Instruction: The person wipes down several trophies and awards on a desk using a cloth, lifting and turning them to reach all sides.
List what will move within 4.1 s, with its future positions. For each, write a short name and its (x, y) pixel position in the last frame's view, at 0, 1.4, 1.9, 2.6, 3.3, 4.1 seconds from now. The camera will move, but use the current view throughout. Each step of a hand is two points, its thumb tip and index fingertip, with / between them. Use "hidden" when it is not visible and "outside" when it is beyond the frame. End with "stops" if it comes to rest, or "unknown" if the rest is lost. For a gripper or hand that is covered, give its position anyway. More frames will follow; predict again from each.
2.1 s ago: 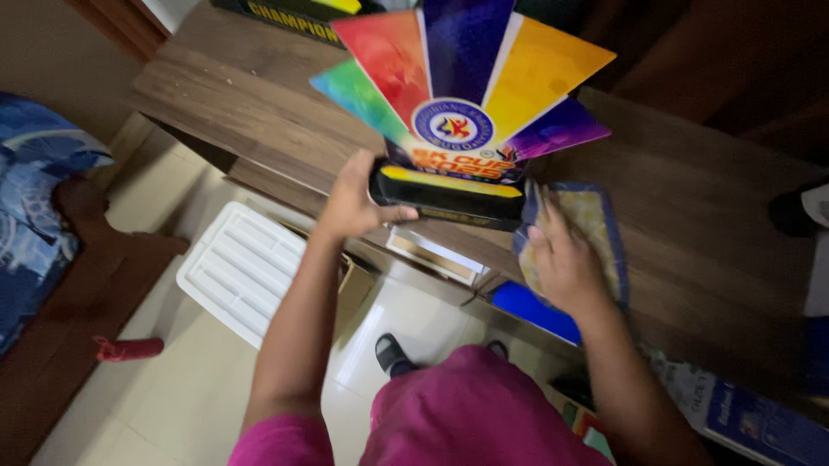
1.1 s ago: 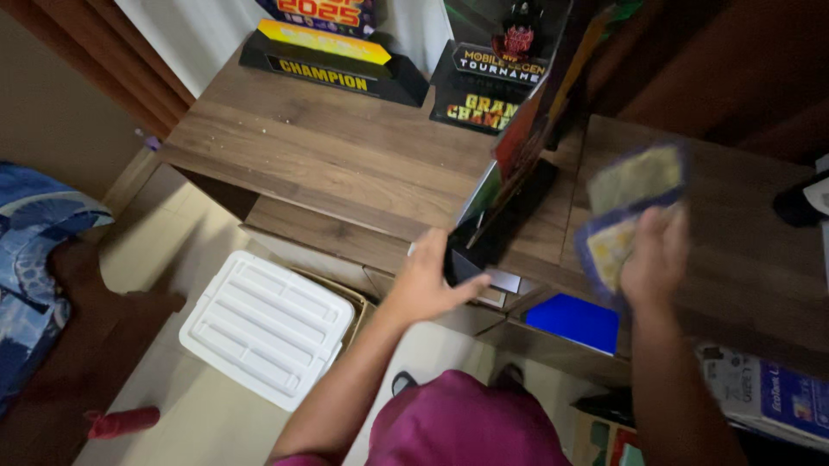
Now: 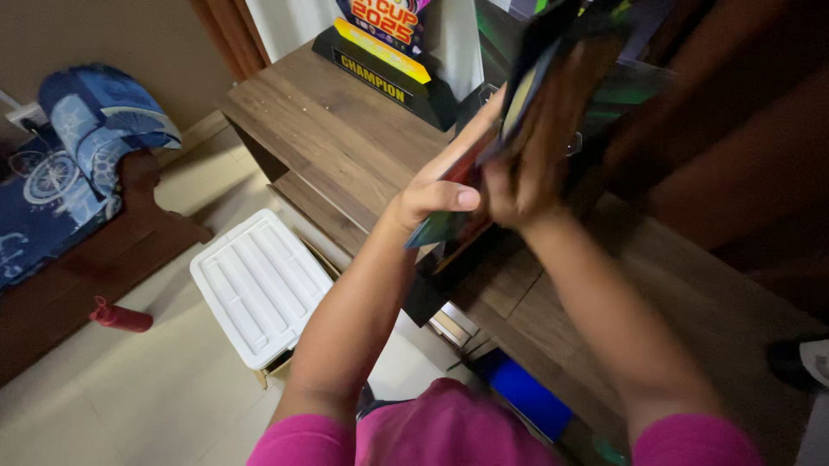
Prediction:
multicolored fan-shaped 1st runner-up trophy: (490, 155) (488, 171) (488, 173) (486, 172) (494, 180) (501, 177)
yellow quilted cloth with blue trim: (525, 97) (492, 207) (516, 198) (539, 229) (442, 243) (639, 153)
left hand: (461, 207)/(509, 98) (421, 180)/(488, 120) (430, 170)/(481, 127) (420, 162)/(463, 139) (414, 160)/(448, 160) (420, 156)/(460, 156)
right hand: (493, 164)/(545, 80) (474, 236)/(460, 220) (486, 222)/(480, 206) (524, 227)/(522, 210) (440, 263)/(420, 246) (634, 167)/(648, 143)

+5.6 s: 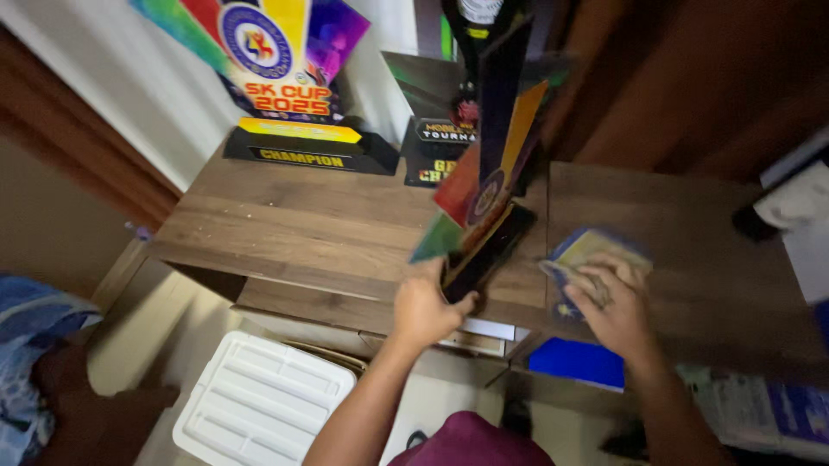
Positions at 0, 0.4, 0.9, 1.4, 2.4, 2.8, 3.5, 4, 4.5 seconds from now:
multicolored fan-shaped 1st runner-up trophy: (487, 197) (403, 214) (319, 190) (288, 150) (676, 161) (669, 147) (672, 130) stops
yellow quilted cloth with blue trim: (593, 261) (563, 263) (459, 227) (453, 235) stops
left hand: (474, 297)/(450, 257) (389, 302)/(379, 269) (335, 295)/(325, 271) (320, 272)/(311, 245) (603, 239)/(603, 211) (617, 220)/(606, 184) (624, 205)/(574, 164) (622, 204)/(576, 163) (554, 218)/(529, 191)
right hand: (575, 292)/(580, 275) (541, 298)/(554, 264) (480, 240)/(470, 240) (490, 218)/(476, 211) (708, 261)/(724, 226) (697, 253)/(728, 223) (686, 229)/(724, 203) (690, 235)/(725, 207) (673, 232)/(693, 197)

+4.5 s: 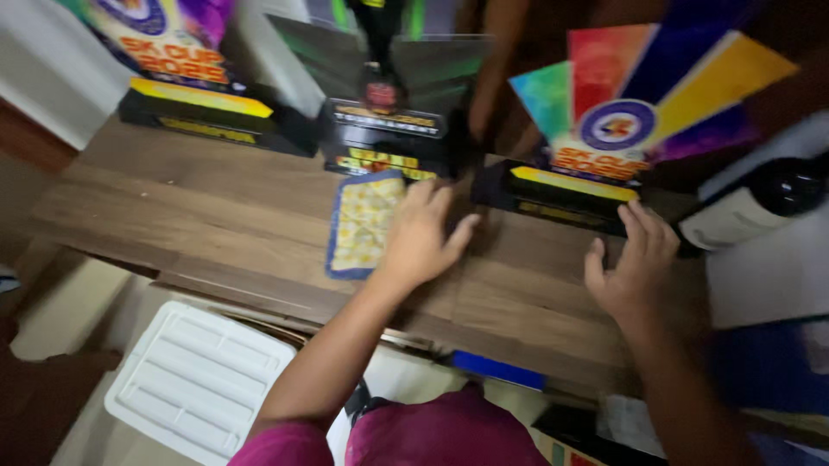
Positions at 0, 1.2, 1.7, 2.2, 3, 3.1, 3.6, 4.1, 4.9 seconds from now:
yellow quilted cloth with blue trim: (364, 224) (391, 286) (401, 276) (389, 279) (433, 229) (399, 246) (466, 193) (365, 255) (477, 199)
tall dark Rise Heroes grand champion trophy: (380, 58) (399, 52) (362, 71) (373, 110) (384, 96) (381, 101) (389, 106) (394, 104) (385, 86)
left hand: (469, 220)/(446, 185) (354, 153)/(350, 88) (326, 186)/(321, 127) (346, 236)/(318, 175) (352, 256)/(290, 182) (350, 254)/(308, 189) (342, 247)/(311, 198) (341, 248)/(310, 198) (344, 255)/(305, 200)
right hand: (599, 242)/(623, 208) (372, 292)/(396, 246) (396, 267)/(407, 233) (374, 269)/(377, 238) (412, 218)/(418, 184) (380, 238)/(384, 205) (439, 182)/(469, 176) (350, 261)/(367, 238) (475, 181)/(485, 155)

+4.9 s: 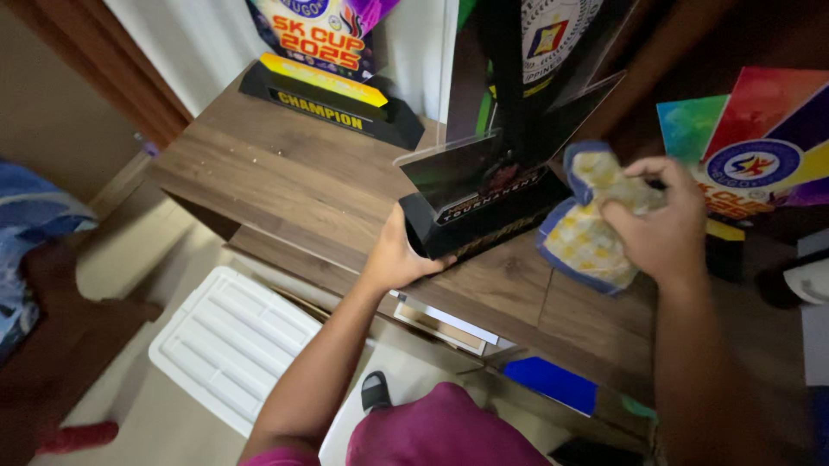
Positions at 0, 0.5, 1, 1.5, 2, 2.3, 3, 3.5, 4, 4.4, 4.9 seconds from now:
yellow quilted cloth with blue trim: (593, 223) (445, 225) (449, 212) (592, 176) (542, 183) (553, 155) (531, 189) (635, 112) outside outside outside
tall dark Rise Heroes grand champion trophy: (525, 104) (512, 86) (522, 103) (533, 76) (519, 52) (513, 47) (522, 52) (512, 55) (491, 53) (504, 59) (510, 32)
left hand: (451, 257)/(421, 199) (448, 261)/(422, 196) (445, 255)/(418, 194) (413, 239)/(379, 157) (450, 173)/(457, 165) (446, 175)/(454, 168) (431, 162)/(441, 161) (428, 168)/(435, 164) outside outside outside
right hand: (604, 205)/(621, 181) (449, 210)/(445, 181) (458, 207)/(457, 181) (623, 160)/(648, 143) (565, 153)/(575, 123) (573, 135)/(584, 104) (548, 169)/(548, 150) (727, 99)/(731, 79) outside outside outside

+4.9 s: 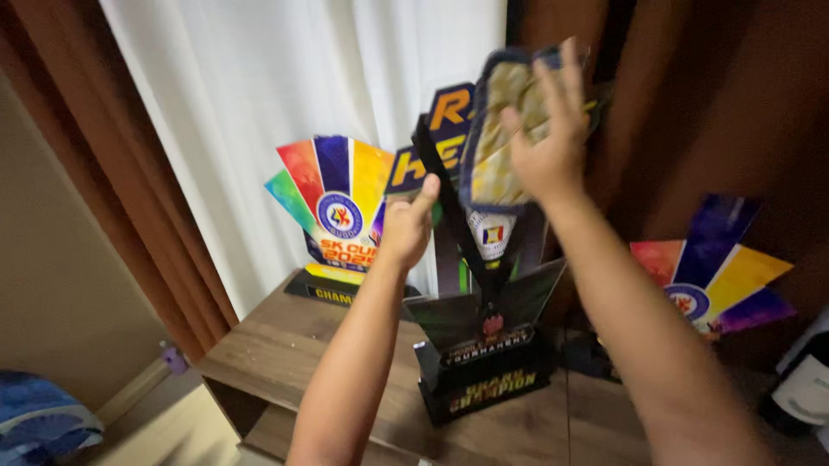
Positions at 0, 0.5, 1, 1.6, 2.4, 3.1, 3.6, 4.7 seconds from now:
yellow quilted cloth with blue trim: (503, 132) (488, 161) (496, 151) (492, 135) (597, 145) (593, 273) (550, 371) (532, 370)
tall dark Rise Heroes grand champion trophy: (492, 243) (497, 256) (495, 252) (492, 244) (495, 245) (501, 250) (499, 264) (492, 259)
left hand: (432, 179)/(430, 215) (426, 171)/(438, 199) (430, 177)/(427, 221) (436, 174)/(436, 215) (433, 200)/(437, 203) (467, 227)/(467, 218) (459, 226)/(464, 236) (413, 267)/(432, 258)
right hand: (507, 112)/(537, 60) (465, 188)/(488, 105) (495, 176)/(497, 111) (492, 144)/(487, 82) (624, 130)/(627, 83) (611, 269)/(604, 241) (564, 366)/(540, 345) (543, 368)/(528, 349)

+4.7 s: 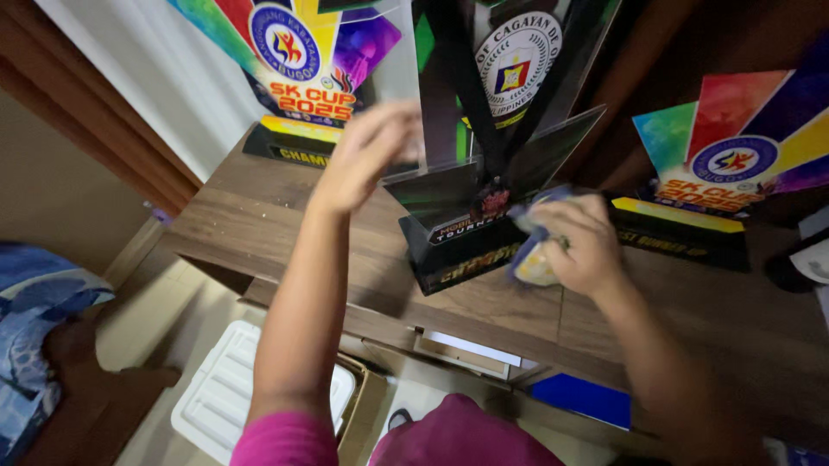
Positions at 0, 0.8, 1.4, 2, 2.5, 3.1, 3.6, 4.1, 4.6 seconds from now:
yellow quilted cloth with blue trim: (536, 241) (513, 258) (548, 307) (575, 376) (614, 364) (609, 384) (553, 364) (551, 294) (568, 275)
tall dark Rise Heroes grand champion trophy: (505, 110) (510, 117) (482, 140) (524, 167) (571, 184) (588, 180) (597, 164) (511, 148) (481, 162)
left hand: (396, 127)/(422, 111) (435, 222)/(431, 227) (469, 298)/(436, 238) (539, 365)/(502, 304) (602, 380)/(555, 316) (431, 220)/(441, 214) (465, 230)/(463, 211) (421, 242)/(393, 213) (417, 276)/(385, 250)
right hand: (550, 238)/(535, 218) (520, 278)/(518, 255) (576, 314)/(578, 286) (598, 362)/(580, 339) (633, 377)/(622, 353) (643, 382)/(646, 358) (586, 336)/(603, 333) (568, 251)/(578, 244) (587, 246)/(588, 236)

